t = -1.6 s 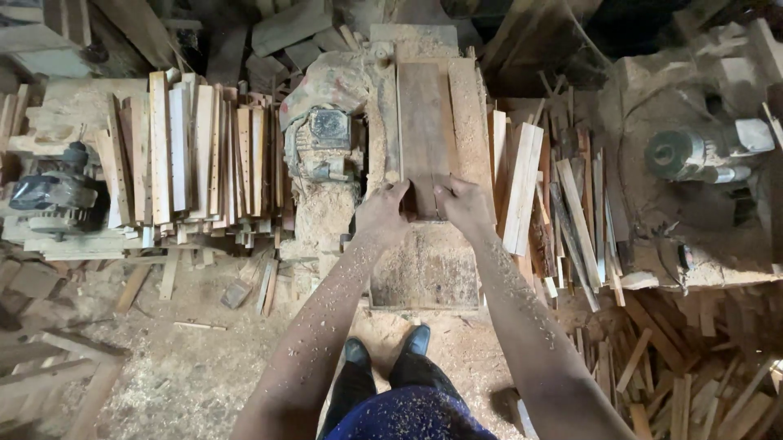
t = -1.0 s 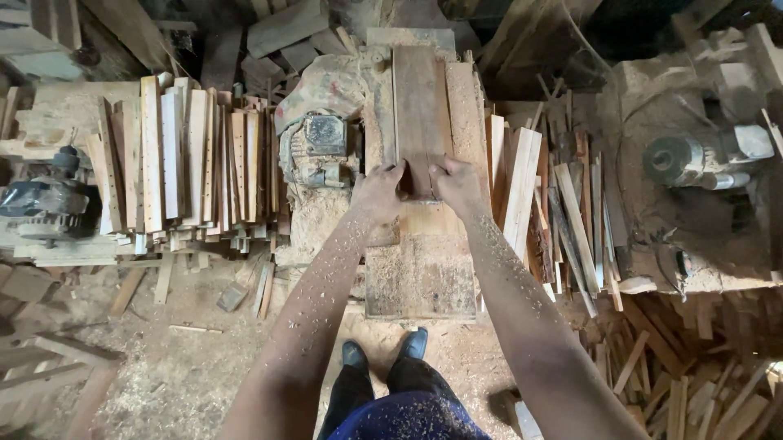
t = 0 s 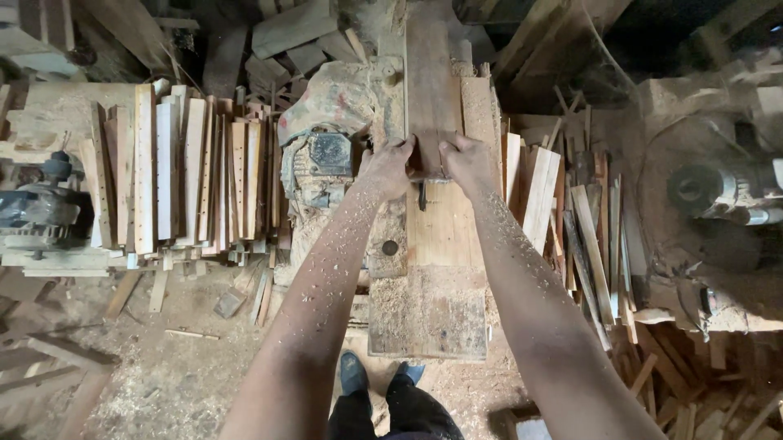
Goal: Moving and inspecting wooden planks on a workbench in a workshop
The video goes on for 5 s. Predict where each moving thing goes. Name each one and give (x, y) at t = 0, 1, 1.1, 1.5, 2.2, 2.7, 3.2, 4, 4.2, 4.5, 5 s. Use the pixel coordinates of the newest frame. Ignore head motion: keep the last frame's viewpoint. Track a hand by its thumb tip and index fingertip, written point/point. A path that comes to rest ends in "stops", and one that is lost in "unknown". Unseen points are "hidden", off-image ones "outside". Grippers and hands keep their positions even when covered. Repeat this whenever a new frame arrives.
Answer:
thick wooden plank: (429, 92) (436, 252) (437, 294) (445, 372) (451, 357) (441, 331) (439, 296) (436, 235) (438, 222) (436, 204) (435, 177)
left hand: (415, 173)/(415, 136) (429, 337)/(414, 324) (428, 373)/(405, 365) outside (444, 401)/(436, 402) (448, 430)/(417, 395) (452, 433)/(419, 370) (422, 342)/(420, 293) (419, 324)/(420, 277) (420, 303)/(418, 260) (419, 270)/(417, 227)
right hand: (440, 146)/(439, 144) (444, 324)/(443, 312) (450, 374)/(449, 359) (512, 407)/(500, 353) (462, 331)/(459, 331) (451, 313)/(450, 305) (448, 273)/(446, 269) (444, 218)/(442, 221) (442, 207)/(439, 211) (440, 193)/(439, 197) (438, 166)/(438, 173)

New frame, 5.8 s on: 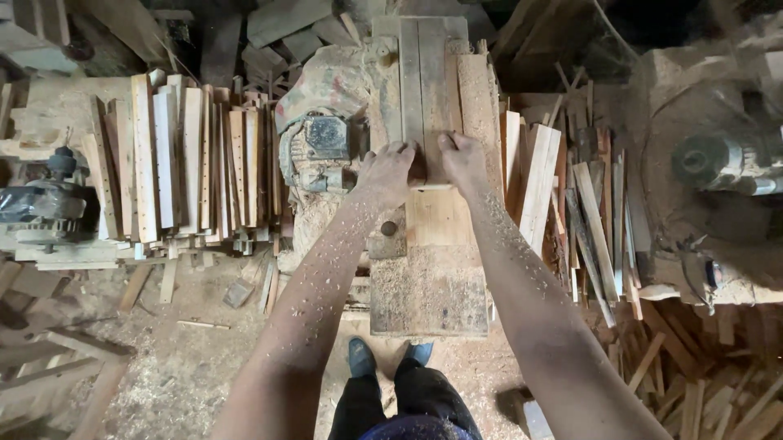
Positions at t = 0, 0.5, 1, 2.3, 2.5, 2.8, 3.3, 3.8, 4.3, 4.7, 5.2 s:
thick wooden plank: (427, 100) (427, 73) (437, 255) (562, 271) (519, 291) (469, 327) (475, 370) (453, 376) (448, 363) (454, 339) (467, 364)
left hand: (414, 183)/(413, 152) (420, 157)/(413, 126) (445, 335)/(423, 326) (590, 344)/(549, 313) (516, 344)/(504, 330) (478, 370)/(472, 363) (456, 432)/(458, 374) (425, 401)/(448, 392) (407, 384)/(462, 421) (408, 369)/(427, 365) outside/(445, 379)
right hand: (432, 137)/(434, 138) (434, 112)/(436, 113) (449, 313)/(450, 308) (570, 332)/(565, 313) (513, 357)/(528, 324) (461, 346)/(473, 319) (409, 432)/(465, 377) (481, 362)/(473, 336) (447, 351)/(476, 341) (460, 337)/(464, 319) (495, 341)/(446, 320)

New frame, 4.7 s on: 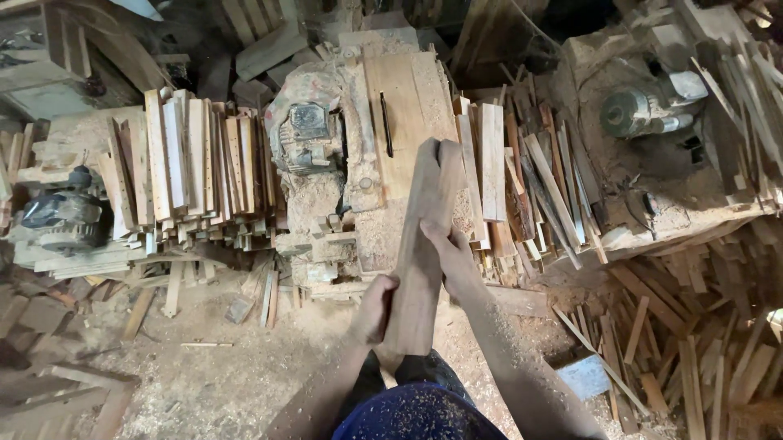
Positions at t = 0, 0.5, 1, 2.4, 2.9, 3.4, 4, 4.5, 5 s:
thick wooden plank: (423, 244) (432, 248) (431, 252) (393, 195) (413, 225) (395, 204) (390, 179) (386, 157) (383, 135)
left hand: (392, 283)/(408, 283) (431, 307)/(418, 271) (435, 315)/(409, 279) (421, 275)/(381, 234) (427, 293)/(403, 259) (417, 281)/(389, 245) (405, 268)/(391, 220) (398, 243)/(387, 200) (390, 221)/(383, 179)
right hand: (421, 222)/(428, 222) (448, 219)/(413, 224) (423, 247)/(407, 240) (361, 208)/(396, 202) (382, 230)/(418, 213) (368, 215)/(399, 209) (363, 182)/(392, 177) (365, 147)/(386, 152) (398, 168)/(394, 180)

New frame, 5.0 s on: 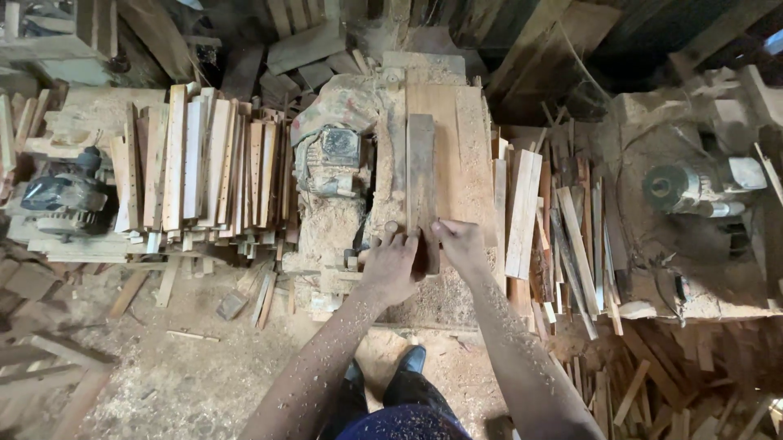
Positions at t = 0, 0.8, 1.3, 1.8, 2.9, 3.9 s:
thick wooden plank: (422, 191) (420, 156) (419, 128) (418, 108) (419, 144) (452, 258)
left hand: (413, 282)/(414, 234) (414, 231)/(413, 193) (415, 202)/(412, 170) (415, 178)/(411, 153) (444, 216)/(429, 196) (436, 357)/(408, 299)
right hand: (433, 230)/(427, 243) (430, 182)/(429, 181) (427, 156)/(425, 156) (427, 136)/(423, 136) (427, 184)/(428, 189) (439, 278)/(446, 263)

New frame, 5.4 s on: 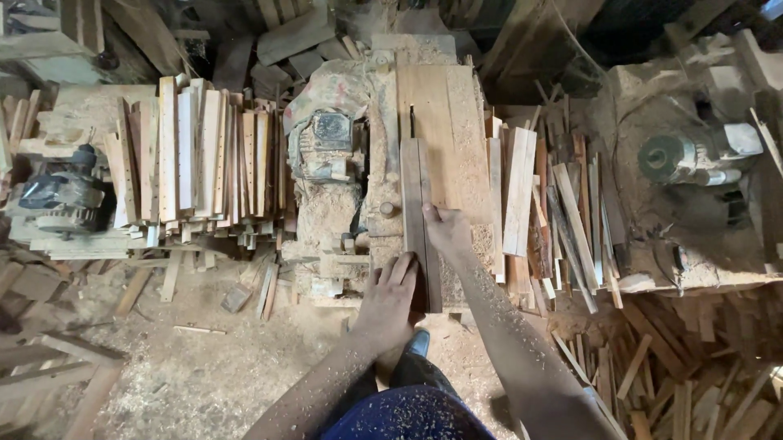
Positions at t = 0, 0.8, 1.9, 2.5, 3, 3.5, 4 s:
thick wooden plank: (420, 222) (415, 172) (409, 108) (409, 81) (409, 126) (434, 262) (535, 251)
left hand: (422, 323)/(416, 266) (415, 260)/(410, 212) (409, 185)/(406, 140) (408, 150)/(404, 112) (424, 187)/(417, 174) (451, 316)/(437, 318) (537, 289)/(509, 281)
right hand: (417, 207)/(419, 221) (427, 226)/(422, 234) (424, 153)/(420, 153) (426, 124)/(423, 126) (425, 185)/(428, 194) (444, 320)/(444, 322) (530, 297)/(516, 291)

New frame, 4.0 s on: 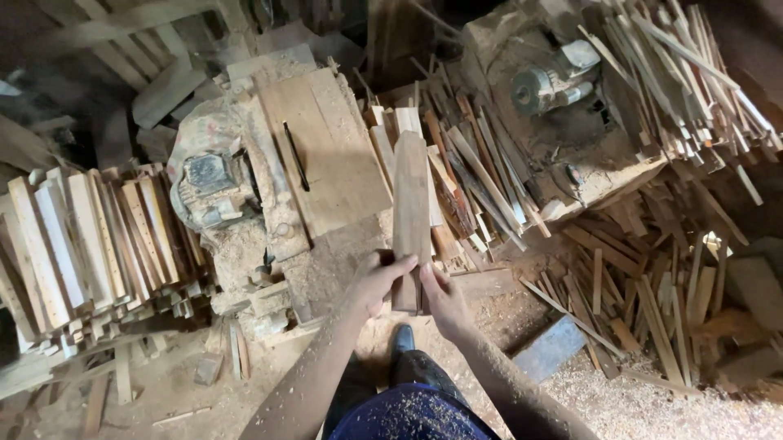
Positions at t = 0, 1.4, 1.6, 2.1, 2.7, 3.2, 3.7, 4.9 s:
thick wooden plank: (411, 220) (417, 184) (418, 186) (403, 172) (404, 184) stops
left hand: (419, 254)/(403, 255) (461, 238)/(428, 219) (461, 246)/(424, 215) (440, 252)/(427, 257) (295, 241)/(279, 228) (286, 231)/(282, 221) (285, 231)/(284, 232) (300, 237)/(282, 226)
right hand: (418, 263)/(411, 262) (436, 194)/(418, 209) (434, 193)/(411, 199) (397, 206)/(402, 201) (315, 241)/(310, 234) (304, 237)/(298, 229) (318, 247)/(312, 240) (312, 240)/(308, 238)

